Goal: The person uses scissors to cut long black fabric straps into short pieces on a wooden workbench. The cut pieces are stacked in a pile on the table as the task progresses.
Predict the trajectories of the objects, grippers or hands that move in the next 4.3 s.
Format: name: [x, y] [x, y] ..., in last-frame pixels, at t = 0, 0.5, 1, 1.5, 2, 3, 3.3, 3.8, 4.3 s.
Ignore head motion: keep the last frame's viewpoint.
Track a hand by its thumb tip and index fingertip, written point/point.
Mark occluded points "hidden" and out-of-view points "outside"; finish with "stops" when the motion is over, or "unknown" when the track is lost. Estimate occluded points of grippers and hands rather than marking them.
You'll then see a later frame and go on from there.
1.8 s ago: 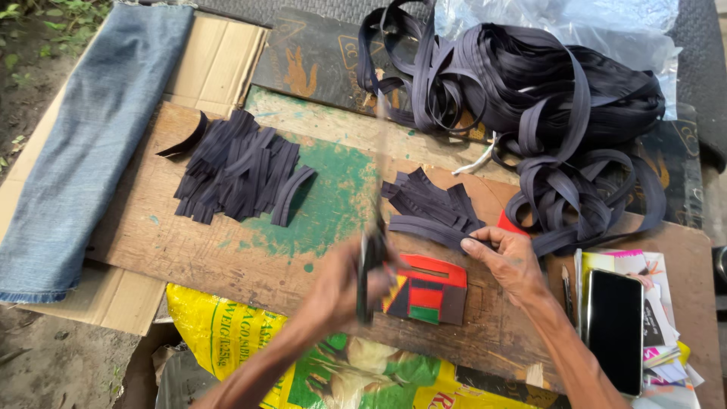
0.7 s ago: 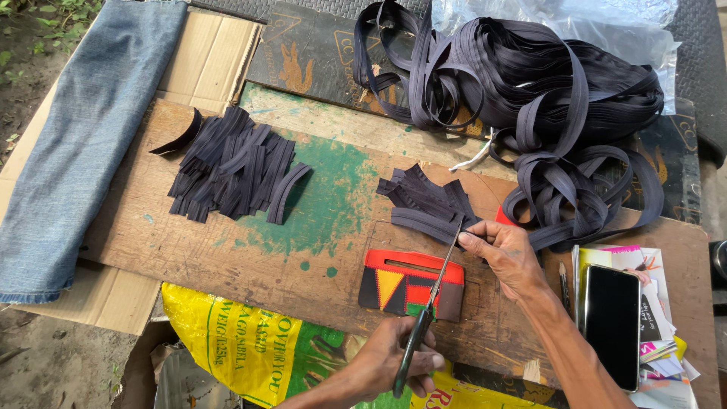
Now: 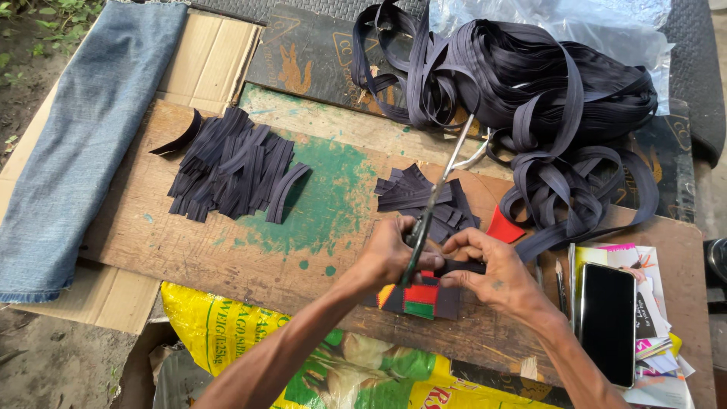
black-handled scissors: [429, 209] [396, 199] [396, 202] [397, 202] [368, 163] [434, 308] [433, 309] [428, 229] [386, 194]
left hand: [440, 259]/[424, 244] [377, 235]/[376, 228] [382, 235]/[376, 227] [383, 237]/[376, 229] [377, 208]/[368, 208] [434, 368]/[438, 344] [443, 361]/[434, 347] [445, 279]/[428, 266] [386, 242]/[377, 228]
right hand: [445, 276]/[446, 254] [461, 264]/[464, 265] [461, 261]/[463, 263] [458, 261]/[463, 261] [461, 245]/[464, 244] [468, 243]/[464, 240] [466, 244]/[463, 240] [466, 270]/[468, 251] [464, 268]/[470, 272]

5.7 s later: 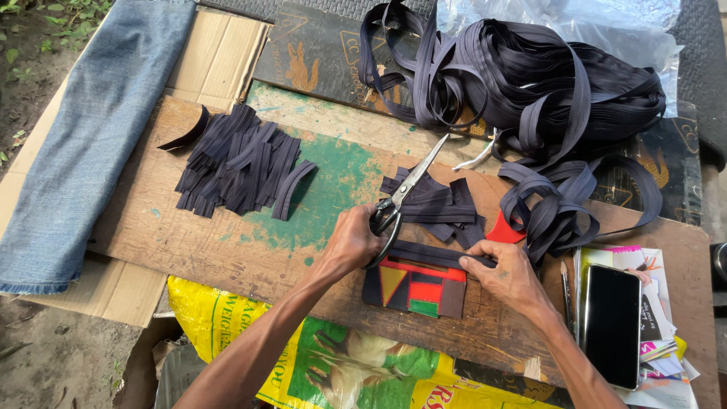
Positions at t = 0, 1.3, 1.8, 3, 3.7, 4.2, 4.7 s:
black-handled scissors: [398, 199] [439, 312] [435, 315] [357, 177] [424, 193] [406, 198] [407, 200]
long black fabric strap: [554, 214] [557, 212] [559, 208] [582, 196] [575, 204] [572, 212] [573, 215]
left hand: [383, 235]/[382, 225] [448, 360]/[442, 349] [446, 359]/[433, 363] [373, 204]/[369, 198] [420, 241]/[407, 225] [393, 229]/[385, 221] [395, 232]/[386, 225]
right hand: [463, 261]/[468, 261] [471, 245]/[469, 245] [487, 240]/[485, 241] [479, 217]/[483, 216] [456, 258]/[458, 241] [468, 262]/[471, 257] [468, 261]/[470, 257]

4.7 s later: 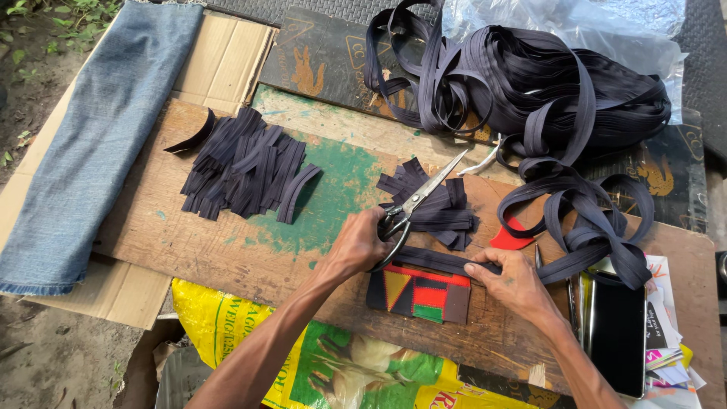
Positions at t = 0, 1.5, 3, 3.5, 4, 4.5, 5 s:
black-handled scissors: [408, 207] [438, 308] [401, 199] [404, 202] stops
left hand: [396, 238]/[387, 232] [439, 366]/[441, 345] [403, 244]/[390, 231] [387, 237]/[383, 227] stops
right hand: [469, 268]/[472, 263] [470, 246]/[466, 243] [474, 270]/[476, 268] [469, 265]/[472, 264] stops

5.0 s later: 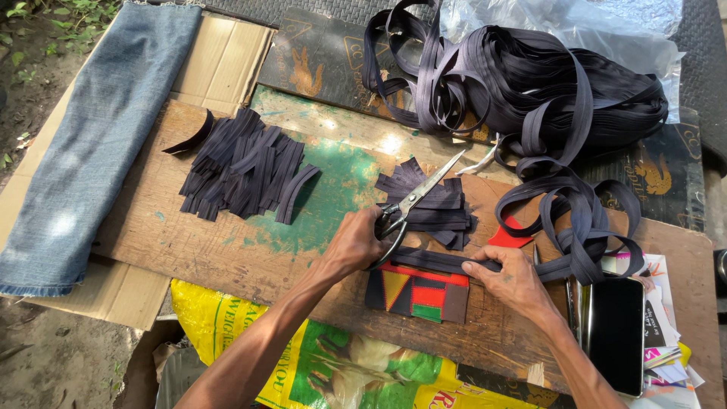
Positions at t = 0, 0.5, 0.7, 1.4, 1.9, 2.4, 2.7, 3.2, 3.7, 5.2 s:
black-handled scissors: [407, 204] [395, 299] [429, 325] [436, 309] [436, 308] [427, 303] [434, 227] [402, 203] [404, 205] [364, 215]
left hand: [388, 241]/[384, 233] [398, 341]/[409, 311] [427, 391]/[434, 365] [444, 363]/[438, 347] [444, 360]/[436, 346] [439, 343]/[424, 340] [456, 272]/[441, 256] [398, 240]/[379, 233] [386, 243]/[384, 233] [386, 257]/[382, 241]
right hand: [466, 268]/[472, 266] [467, 239]/[466, 237] [470, 242]/[467, 236] [469, 246]/[465, 241] [468, 244]/[465, 240] [475, 250]/[474, 247] [454, 285]/[456, 259] [467, 269]/[469, 268] [464, 269]/[466, 268] [463, 251]/[463, 252]

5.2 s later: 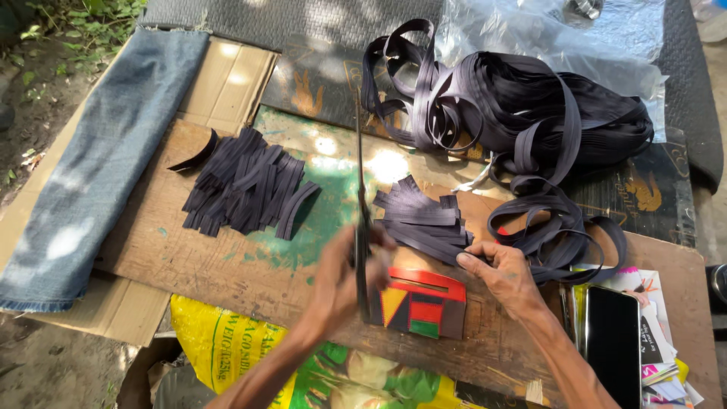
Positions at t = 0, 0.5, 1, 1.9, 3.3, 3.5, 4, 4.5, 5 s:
black-handled scissors: [363, 222] [429, 317] [421, 341] [435, 315] [399, 206] [399, 208] [402, 211] [404, 209] [372, 204]
left hand: [385, 262]/[381, 247] [425, 384]/[431, 359] [414, 401]/[424, 371] [434, 374]/[438, 351] [393, 247]/[382, 238] [384, 243]/[382, 234] [382, 249]/[383, 236] [384, 249]/[381, 238] [385, 231]/[379, 227]
right hand: [461, 257]/[461, 258] [466, 250]/[464, 249] [477, 242]/[476, 244] [465, 251]/[462, 251] [465, 276]/[469, 274] [461, 274]/[464, 275] [461, 273]/[463, 274] [462, 273]/[464, 274] [465, 256]/[465, 257]

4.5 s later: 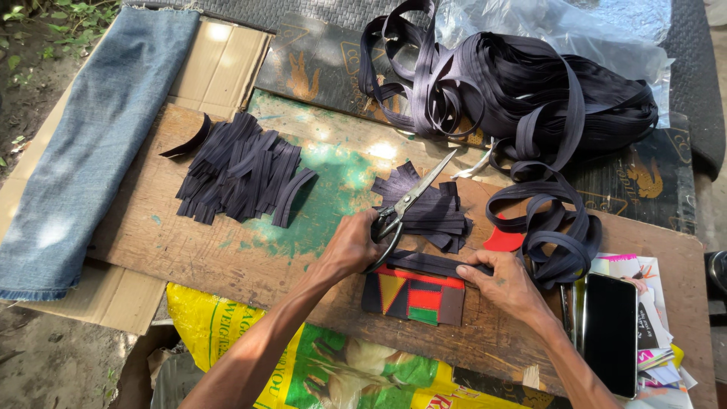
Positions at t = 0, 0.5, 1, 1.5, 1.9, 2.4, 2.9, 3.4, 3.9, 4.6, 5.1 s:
black-handled scissors: [402, 206] [370, 200] [428, 326] [435, 311] [437, 310] [434, 311] [431, 316] [421, 286] stops
left hand: [382, 246]/[379, 235] [384, 228]/[377, 223] [424, 394]/[432, 365] [433, 372]/[437, 348] [441, 366]/[437, 346] [434, 372]/[438, 352] [446, 365]/[431, 365] [398, 314]/[395, 291] [452, 187]/[449, 170] [401, 218]/[397, 183] [423, 221]/[432, 199]
right hand: [461, 270]/[463, 271] [464, 253]/[464, 254] [467, 249]/[462, 248] [465, 249]/[462, 250] [468, 249]/[463, 248] [466, 251]/[462, 251] [468, 252]/[467, 255] [491, 240]/[497, 241] stops

